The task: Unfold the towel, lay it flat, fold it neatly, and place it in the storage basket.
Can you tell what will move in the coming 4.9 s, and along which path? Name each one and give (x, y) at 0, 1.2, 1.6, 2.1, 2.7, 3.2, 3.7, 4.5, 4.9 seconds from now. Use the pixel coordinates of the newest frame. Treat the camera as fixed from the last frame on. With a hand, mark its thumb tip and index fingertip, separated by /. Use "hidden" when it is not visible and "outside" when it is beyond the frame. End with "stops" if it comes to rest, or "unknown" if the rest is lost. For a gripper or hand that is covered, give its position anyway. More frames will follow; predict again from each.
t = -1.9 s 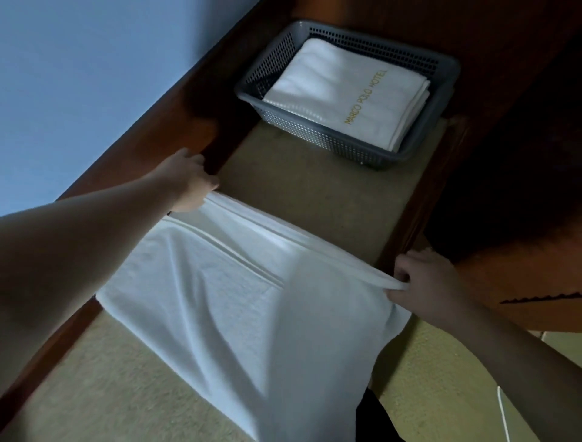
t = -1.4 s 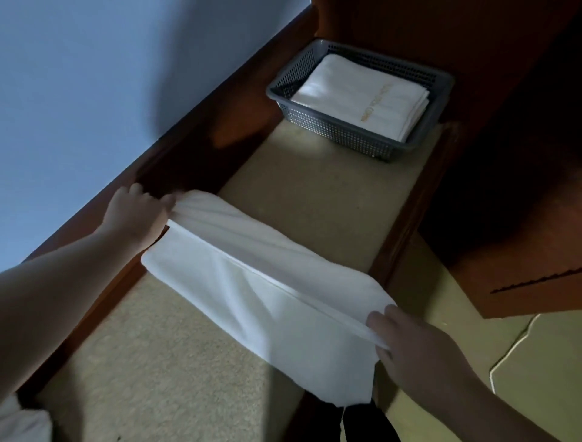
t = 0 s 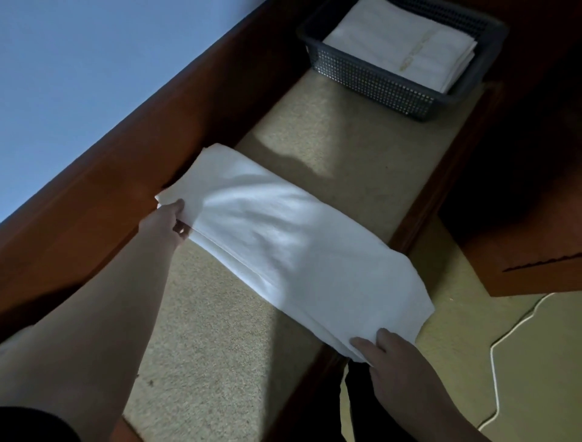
white hotel towel with gold lettering: (296, 251) (306, 248) (306, 255) (312, 256) (325, 264) (335, 269) (340, 269) (368, 278) (367, 267)
left hand: (188, 201)/(181, 205) (291, 271)/(286, 281) (329, 308)/(318, 318) (358, 336)/(358, 351) (385, 346)/(384, 360) (396, 341)/(390, 345) (421, 357)/(393, 362) (457, 434)/(426, 384) (425, 399)/(400, 379)
right hand: (373, 384)/(354, 347) (400, 259)/(399, 261) (404, 271)/(414, 268) (405, 282)/(423, 276) (417, 284)/(425, 291) (432, 296)/(418, 295) (432, 300)/(421, 291) (502, 307)/(472, 305) (476, 284)/(474, 275)

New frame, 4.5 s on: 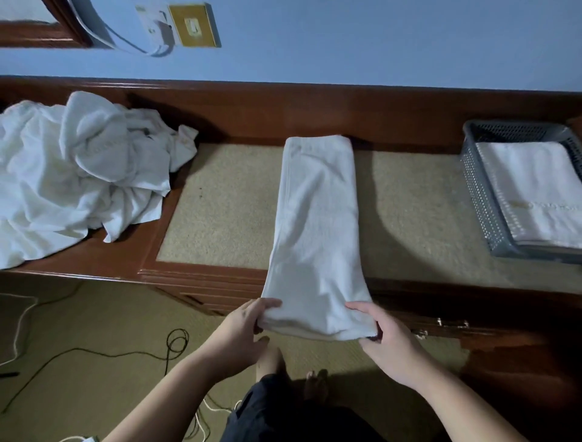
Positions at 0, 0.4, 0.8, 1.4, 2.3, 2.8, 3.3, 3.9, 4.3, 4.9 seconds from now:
white hotel towel with gold lettering: (317, 235) (320, 223) (319, 188) (320, 183) (321, 183) (318, 167) (319, 170) (321, 179) (322, 182) (319, 172)
left hand: (264, 341)/(281, 306) (271, 303)/(274, 284) (280, 199)/(278, 202) (293, 136)/(290, 142) (317, 148)/(307, 136) (317, 176)/(307, 158) (318, 175)/(308, 162) (318, 150)/(304, 142) (315, 145)/(302, 136) (315, 179)/(303, 164)
right hand: (363, 343)/(345, 309) (362, 307)/(359, 285) (363, 207)/(363, 206) (345, 134)/(347, 134) (327, 152)/(335, 141) (324, 179)/(330, 164) (325, 181)/(329, 166) (325, 153)/(333, 139) (323, 147)/(329, 135) (324, 184)/(332, 168)

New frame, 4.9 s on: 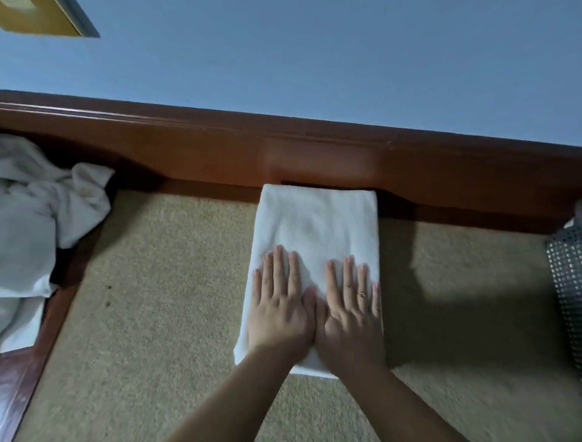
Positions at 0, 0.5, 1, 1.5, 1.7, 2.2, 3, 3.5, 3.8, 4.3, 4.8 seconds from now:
white hotel towel with gold lettering: (314, 273) (319, 291) (316, 303) (320, 319) outside outside (339, 346) (364, 408) outside outside outside
left hand: (307, 288)/(287, 254) (300, 329)/(282, 290) (272, 377)/(280, 316) (236, 369)/(260, 325) (246, 410)/(269, 365) (269, 363)/(284, 335) (286, 286)/(265, 287) (288, 335)/(279, 353) (480, 372)/(445, 394) outside outside
right hand: (322, 299)/(336, 266) (325, 339)/(337, 303) (351, 382)/(356, 331) (376, 389)/(368, 348) outside/(408, 402) (474, 369)/(461, 320) (390, 302)/(389, 305) (410, 330)/(404, 349) outside outside outside

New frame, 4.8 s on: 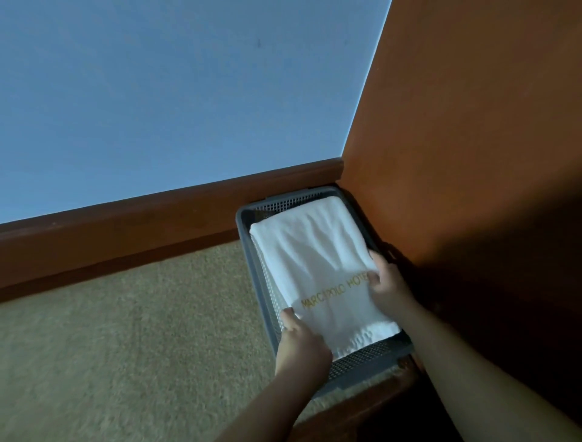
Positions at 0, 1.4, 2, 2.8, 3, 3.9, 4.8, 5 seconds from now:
white hotel towel with gold lettering: (323, 275) (316, 272) (155, 436) stops
left hand: (310, 338)/(295, 317) (332, 340)/(292, 268) outside unknown
right hand: (370, 272)/(368, 252) (316, 294)/(327, 263) outside outside outside unknown

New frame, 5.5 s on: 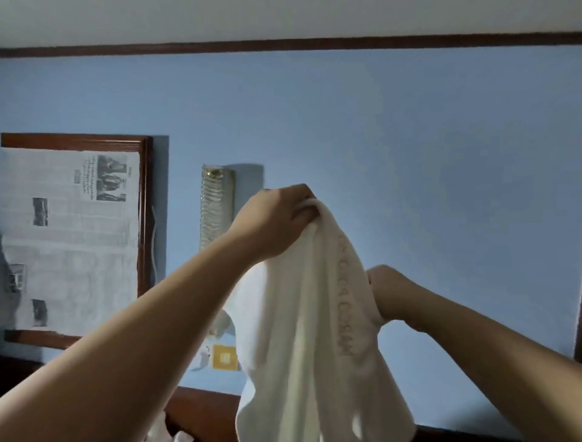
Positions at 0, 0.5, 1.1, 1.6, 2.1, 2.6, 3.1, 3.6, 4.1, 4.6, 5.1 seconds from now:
white hotel towel with gold lettering: (309, 337) (316, 359) (276, 410) (329, 411) outside outside outside outside outside outside outside
left hand: (313, 207)/(311, 209) (348, 237)/(343, 233) (302, 252)/(290, 259) (333, 298)/(314, 288) (261, 327)/(276, 324) (374, 299)/(381, 287) (425, 318)/(421, 324) (425, 364)/(423, 363) (369, 282)/(375, 278) (343, 302)/(344, 305) (339, 343)/(337, 333)
right hand: (369, 302)/(373, 309) (361, 305)/(369, 307) (327, 335)/(350, 290) (432, 307)/(422, 313) (481, 321)/(471, 330) (402, 371)/(406, 372) (406, 375)/(429, 409) (413, 397)/(425, 416) (426, 441)/(438, 440) (423, 393)/(448, 358) (443, 426)/(430, 402)

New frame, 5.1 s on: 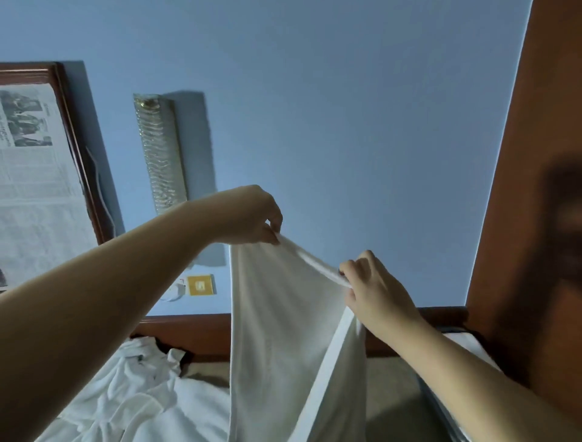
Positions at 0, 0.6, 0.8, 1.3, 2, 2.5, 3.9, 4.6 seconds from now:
white hotel towel with gold lettering: (293, 351) (330, 358) (349, 358) (348, 355) (303, 355) (272, 366) (291, 367) (277, 340)
left hand: (280, 240)/(279, 234) (346, 208)/(340, 209) (373, 220)/(368, 223) (371, 230)/(364, 231) (294, 221)/(283, 228) (216, 233)/(204, 239) (264, 269)/(261, 274) (280, 272)/(269, 251)
right hand: (364, 289)/(355, 275) (335, 313)/(349, 298) (345, 290)/(364, 286) (379, 287)/(381, 286) (319, 321)/(334, 345) (349, 353)/(365, 360) (295, 275)/(310, 282) (289, 246)/(302, 241)

